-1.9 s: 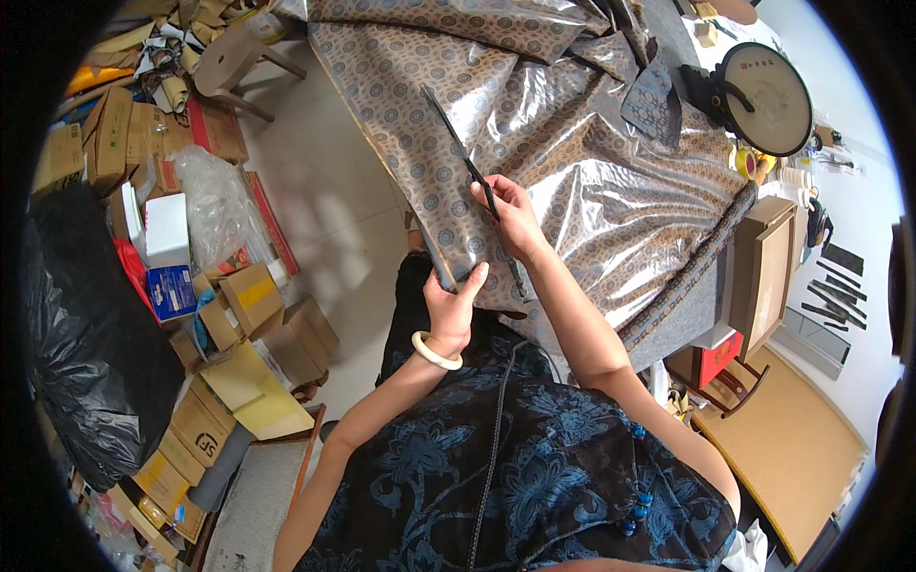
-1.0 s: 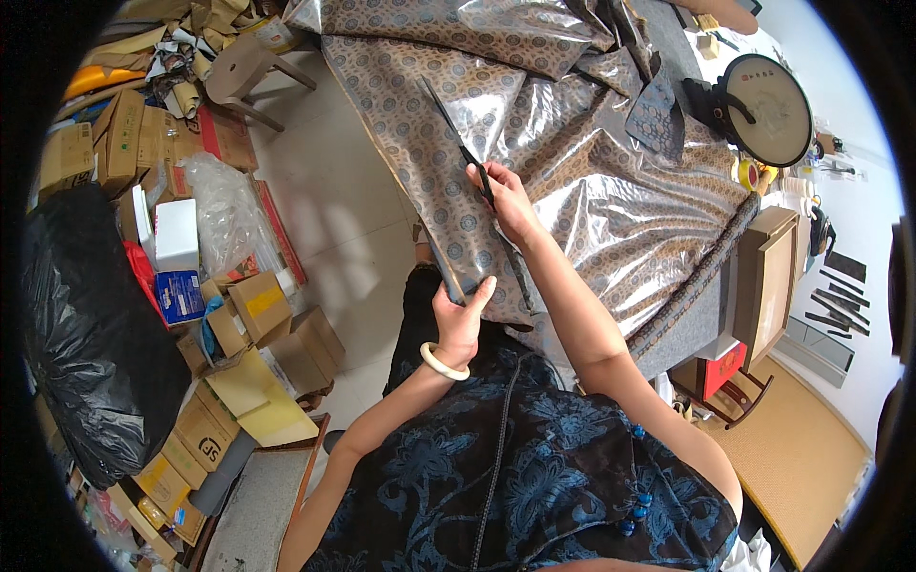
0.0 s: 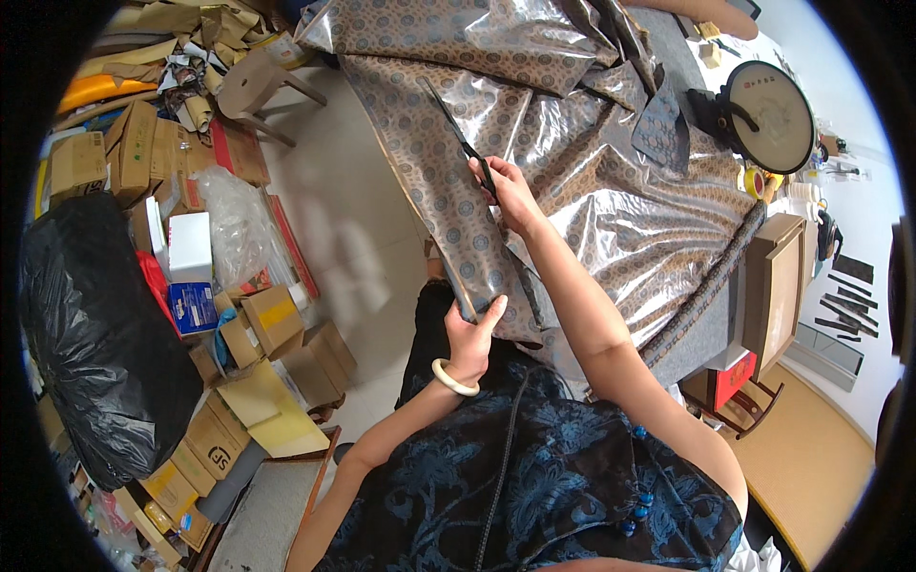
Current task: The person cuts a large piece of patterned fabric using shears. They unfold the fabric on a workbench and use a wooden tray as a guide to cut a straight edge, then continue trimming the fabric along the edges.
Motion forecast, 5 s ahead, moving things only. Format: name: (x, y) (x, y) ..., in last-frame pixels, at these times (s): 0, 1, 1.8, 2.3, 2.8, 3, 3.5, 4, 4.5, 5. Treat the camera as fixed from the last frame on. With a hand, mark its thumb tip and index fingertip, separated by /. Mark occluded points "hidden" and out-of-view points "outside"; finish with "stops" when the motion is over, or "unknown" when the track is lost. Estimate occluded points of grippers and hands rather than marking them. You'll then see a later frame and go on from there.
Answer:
black-handled shears: (465, 144) (488, 185) (698, 412) (757, 474) (744, 497) (725, 481) (661, 429) (648, 401) (625, 338) (596, 314)
large glossy brown patterned fabric piece: (484, 107) (477, 102) (548, 137) (616, 196) (868, 249) (734, 140) (610, 133) (551, 182) (573, 200) (577, 218)
left hand: (502, 300)/(491, 286) (491, 294)/(487, 283) (422, 78)/(387, 91) (458, 106)/(457, 95) unknown
right hand: (471, 162)/(476, 174) (484, 215)/(494, 218) (684, 456)/(698, 414) (732, 497)/(739, 478) (735, 545)/(747, 534) (677, 519)/(687, 502) (641, 443)/(647, 442) (637, 413)/(640, 417) (624, 358)/(626, 348) (606, 343)/(601, 342)

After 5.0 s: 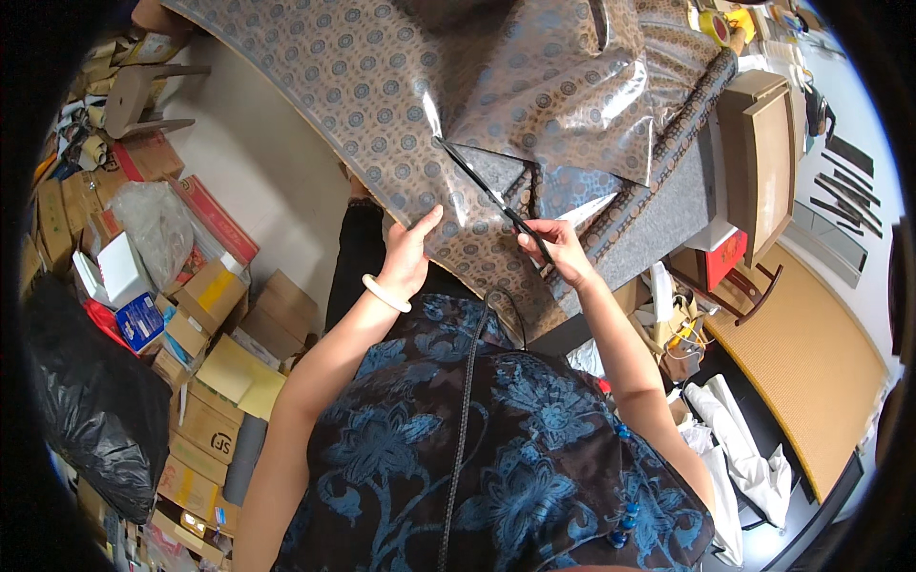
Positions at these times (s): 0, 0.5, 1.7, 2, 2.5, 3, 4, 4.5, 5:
black-handled shears: (498, 202) (468, 180) (461, 178) (461, 176) (440, 149) (438, 149) (420, 126) (415, 118) (400, 100)
large glossy brown patterned fabric piece: (437, 86) (436, 94) (431, 91) (431, 90) (427, 85) (426, 82) (418, 67) (416, 58) (411, 51)
left hand: (437, 209)/(436, 195) (445, 224)/(436, 207) (443, 228)/(437, 213) (444, 227)/(436, 210) (445, 231)/(438, 214) (442, 232)/(436, 215) (444, 233)/(437, 219) (444, 234)/(438, 221) (447, 236)/(443, 225)
right hand: (518, 239)/(515, 236) (483, 218)/(479, 208) (477, 223)/(473, 210) (479, 224)/(476, 211) (458, 194)/(454, 188) (456, 194)/(453, 182) (436, 168)/(434, 159) (433, 161)/(432, 151) (418, 141)/(417, 135)

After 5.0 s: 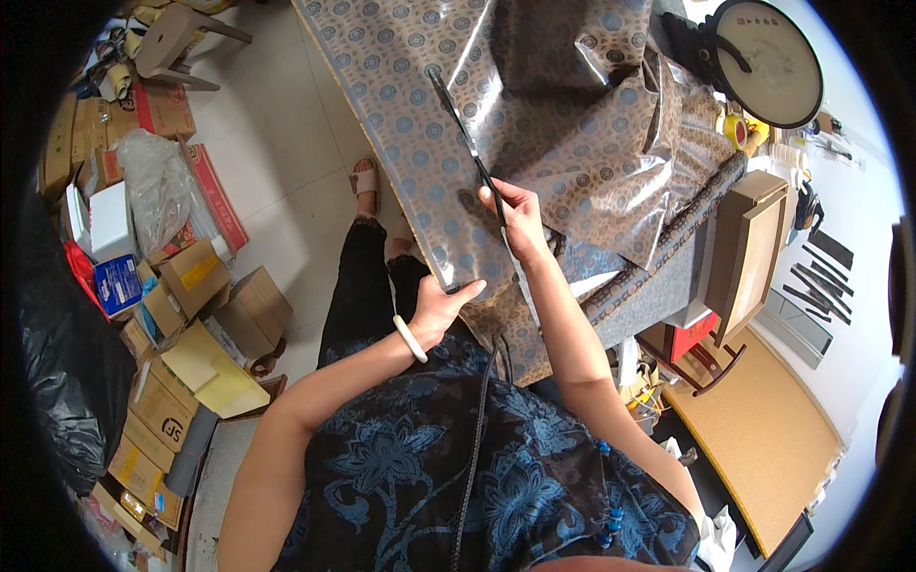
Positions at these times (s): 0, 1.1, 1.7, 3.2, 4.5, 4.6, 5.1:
black-handled shears: (472, 147) (460, 119) (454, 102) (444, 79) (434, 63) (433, 63) (484, 152)
large glossy brown patterned fabric piece: (491, 103) (488, 84) (484, 71) (488, 55) (479, 48) (479, 48) (498, 51)
left hand: (481, 283)/(476, 271) (482, 285)/(478, 273) (481, 288)/(476, 273) (481, 291)/(472, 278) (481, 289)/(474, 277) (480, 288)/(474, 277) (442, 254)/(437, 247)
right hand: (481, 192)/(477, 184) (468, 163)/(463, 157) (461, 143)/(454, 140) (438, 106)/(437, 107) (440, 98)/(439, 95) (439, 99)/(439, 96) (485, 187)/(488, 177)

